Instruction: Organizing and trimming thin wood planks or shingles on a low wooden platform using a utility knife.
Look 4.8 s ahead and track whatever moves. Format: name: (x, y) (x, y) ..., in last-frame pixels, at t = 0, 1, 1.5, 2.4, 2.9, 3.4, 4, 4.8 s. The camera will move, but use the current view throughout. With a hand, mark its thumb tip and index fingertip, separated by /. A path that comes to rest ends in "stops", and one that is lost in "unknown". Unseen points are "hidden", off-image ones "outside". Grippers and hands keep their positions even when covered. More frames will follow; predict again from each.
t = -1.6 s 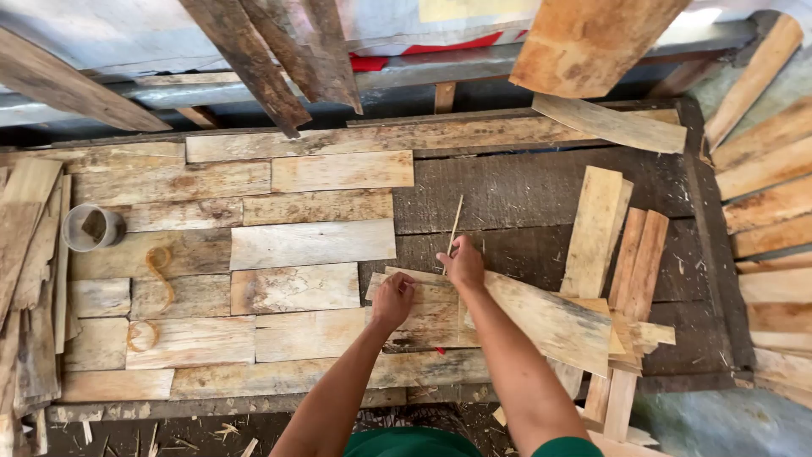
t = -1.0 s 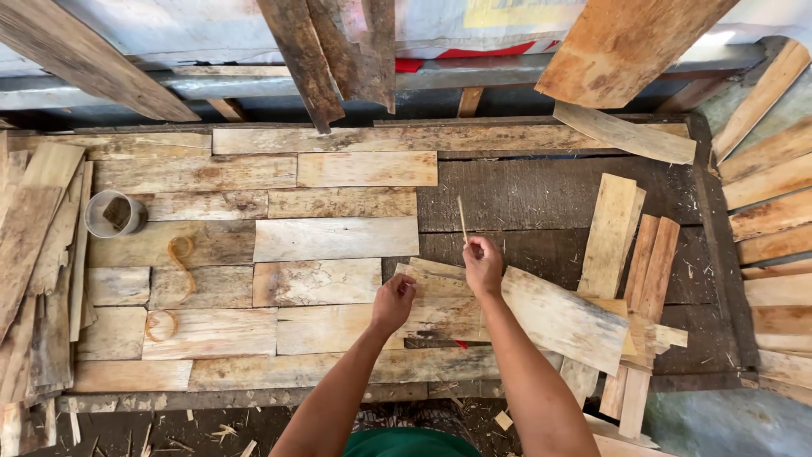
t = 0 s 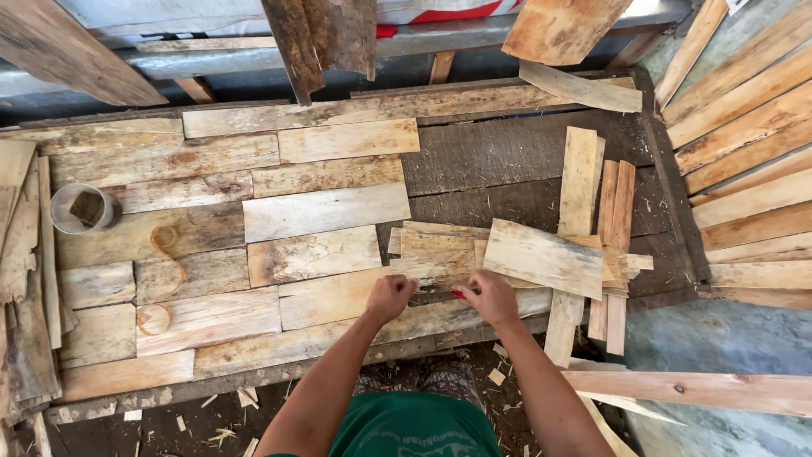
red utility knife: (457, 294) (440, 290) (451, 293) (470, 251) (468, 261) (474, 256) (405, 234) (378, 235)
stack of veneer pieces with wide pale top sheet: (530, 259) (516, 261) (517, 254) (522, 251) (517, 253) (525, 250) (447, 222) (440, 221)
left hand: (413, 277)/(403, 290) (428, 278)/(438, 252) (471, 252)/(444, 257) (467, 263)/(469, 247) (463, 268)/(468, 253) (466, 265)/(472, 249) (395, 243)/(404, 226) (462, 251)/(455, 241)
right hand: (459, 288)/(472, 288) (459, 303)/(455, 281) (480, 292)/(477, 294) (525, 254)/(523, 276) (528, 264)/(522, 272) (530, 261)/(524, 262) (457, 238)/(447, 242) (528, 264)/(529, 263)

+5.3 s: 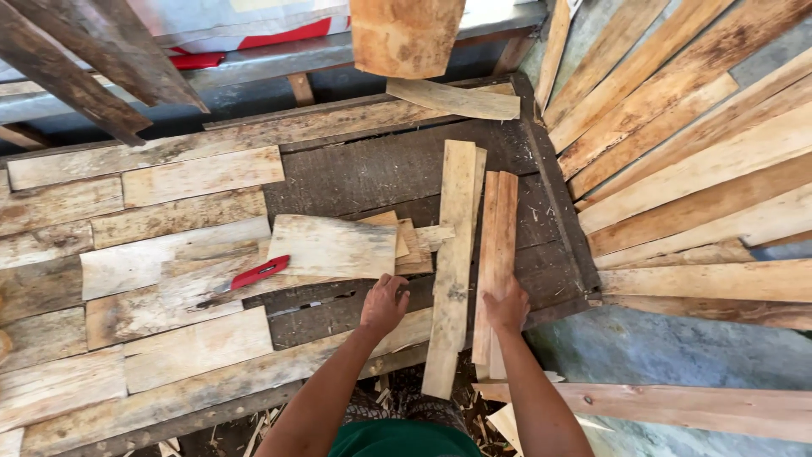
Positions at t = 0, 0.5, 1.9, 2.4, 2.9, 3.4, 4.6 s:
red utility knife: (255, 274) (255, 274) (255, 274) (255, 274) (255, 274) (255, 274) (311, 223)
curved grey-tan veneer plank: (454, 100) (454, 100) (459, 95) (453, 118) (431, 199) (345, 234) (144, 279)
long reddish wood strip: (487, 267) (503, 257) (463, 228) stops
long orange wood strip: (505, 267) (512, 251) (501, 234) stops
pair of long pale yellow planks: (453, 263) (460, 261) (496, 226) stops
left hand: (406, 292)/(405, 283) (440, 276)/(435, 266) (427, 200)/(414, 173) (426, 197)/(411, 168) (423, 210)/(404, 204) (326, 235)/(331, 233) (224, 237)/(202, 228)
right hand: (483, 294)/(513, 274) (472, 287)/(500, 255) (494, 121)/(493, 114) (499, 147)/(492, 140) (498, 194)/(480, 193) (427, 239)/(426, 234) (306, 229)/(309, 214)

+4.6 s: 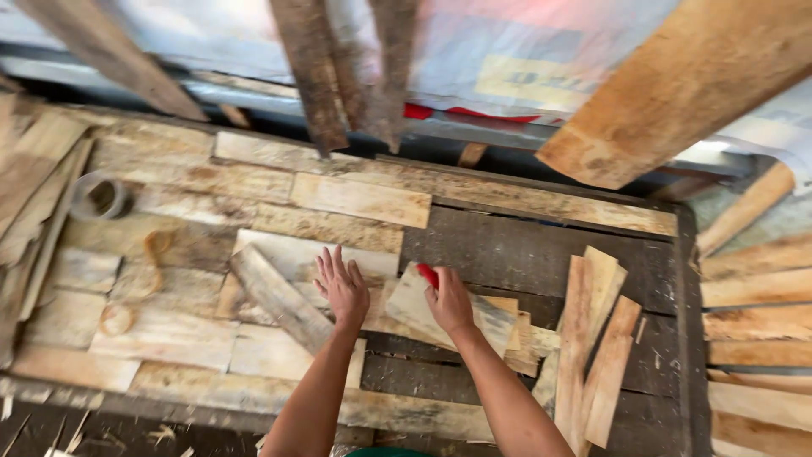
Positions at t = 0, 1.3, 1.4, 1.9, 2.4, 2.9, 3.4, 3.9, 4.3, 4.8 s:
red utility knife: (428, 274) (569, 215) (597, 212) (602, 210) (600, 211) (599, 213) (574, 247) (587, 348) (591, 391) (627, 409)
stack of veneer pieces with wide pale top sheet: (444, 316) (444, 316) (444, 316) (444, 316) (444, 316) (444, 316) (444, 316) (466, 312) (480, 324) (528, 345)
long reddish wood strip: (574, 349) (574, 349) (574, 349) (574, 349) (574, 349) (574, 349) (574, 349) (587, 360) (590, 362) (581, 368)
long orange wood strip: (606, 374) (606, 374) (606, 374) (606, 374) (606, 374) (606, 374) (606, 374) (606, 374) (606, 374) (615, 392)
left hand: (353, 262)/(337, 246) (435, 205)/(427, 181) (435, 205)/(427, 182) (500, 218)/(498, 191) (515, 223)/(510, 192) (509, 223)/(507, 193) (514, 231)/(511, 208) (502, 336)/(507, 307) (500, 377)/(511, 333) (544, 406)/(537, 385)
right hand: (428, 284)/(435, 270) (563, 219)/(586, 203) (584, 217)/(612, 203) (590, 219)/(617, 204) (587, 221)/(614, 205) (586, 222)/(612, 205) (572, 252)/(597, 234) (575, 347)/(578, 358) (573, 395)/(592, 408) (613, 412)/(630, 407)

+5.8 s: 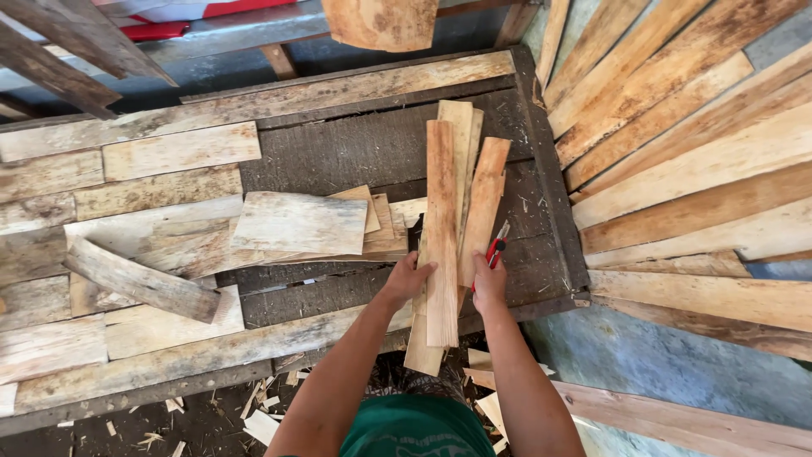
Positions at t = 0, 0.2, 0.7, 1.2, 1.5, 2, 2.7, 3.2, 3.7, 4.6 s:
red utility knife: (495, 250) (490, 246) (444, 232) (453, 240) (438, 227) (430, 243) (431, 250) (429, 241) (507, 221) (447, 221)
long reddish wood strip: (441, 232) (442, 228) (391, 201) (373, 196) (370, 200) (367, 201) (339, 149) (419, 195) (491, 176) (512, 162)
long orange wood strip: (478, 228) (478, 222) (423, 214) (404, 224) (404, 224) (404, 224) (404, 224) (404, 224) (404, 224) (418, 196)
short orange wood strip: (482, 228) (483, 225) (440, 216) (452, 223) (430, 193) (417, 183) stops
pair of long pale yellow planks: (438, 241) (437, 241) (391, 208) (379, 201) (366, 197) stops
left hand: (435, 263)/(434, 261) (434, 257)/(433, 253) (361, 229)/(357, 207) (356, 265)/(353, 250) (349, 262)/(352, 252) (348, 263)/(325, 231) (329, 230)/(335, 230) (416, 272)/(416, 270) (417, 263)/(413, 255) (388, 251)/(381, 228)
right hand: (475, 251)/(477, 245) (474, 244)/(477, 237) (427, 232)/(431, 230) (435, 239)/(444, 230) (430, 223)/(430, 212) (420, 246)/(417, 244) (420, 252)/(416, 250) (404, 252)/(433, 232) (489, 236)/(515, 221) (451, 234)/(452, 217)

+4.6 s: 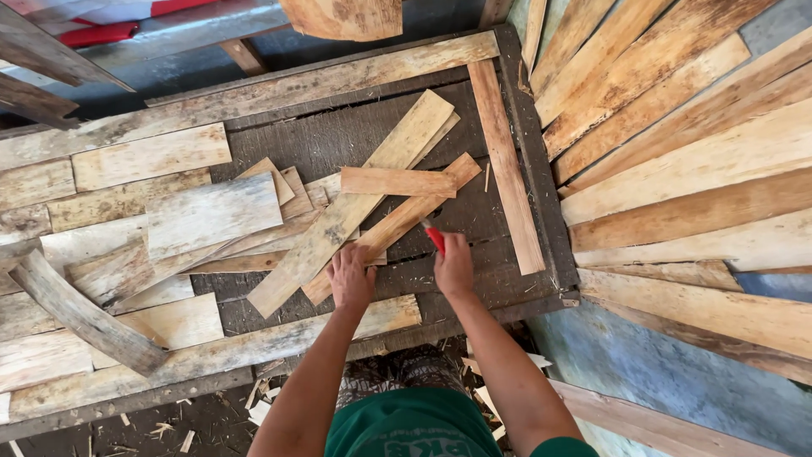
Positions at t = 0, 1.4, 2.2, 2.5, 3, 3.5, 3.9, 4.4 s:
red utility knife: (435, 237) (436, 290) (453, 291) (455, 289) (462, 292) stops
long orange wood strip: (392, 228) (389, 352) (415, 342) (415, 339) (416, 343) (411, 345) (413, 344) (418, 339)
left hand: (375, 270)/(366, 247) (370, 338)/(380, 305) (385, 343)/(385, 303) (384, 338)/(387, 304) (385, 343)/(386, 310) (383, 338)/(386, 305) (385, 339)/(388, 306) (390, 337)/(390, 304)
right hand: (440, 251)/(440, 234) (438, 305)/(442, 285) (455, 306)/(461, 287) (456, 305)/(462, 286) (461, 307)/(468, 287) stops

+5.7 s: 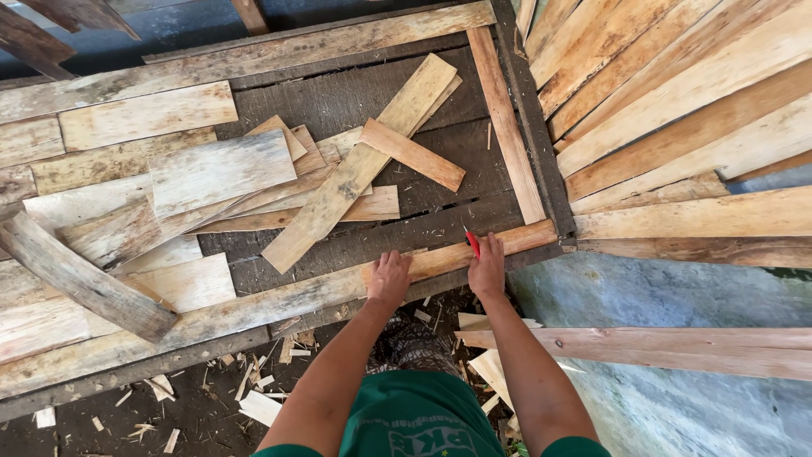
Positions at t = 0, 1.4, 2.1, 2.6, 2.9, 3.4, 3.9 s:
red utility knife: (472, 242) (475, 241) (457, 248) (450, 261) (434, 261) stops
right hand: (476, 259)/(478, 236) (475, 255)/(477, 234) (456, 258)/(459, 241) (451, 278)/(457, 249) (441, 284)/(442, 252) stops

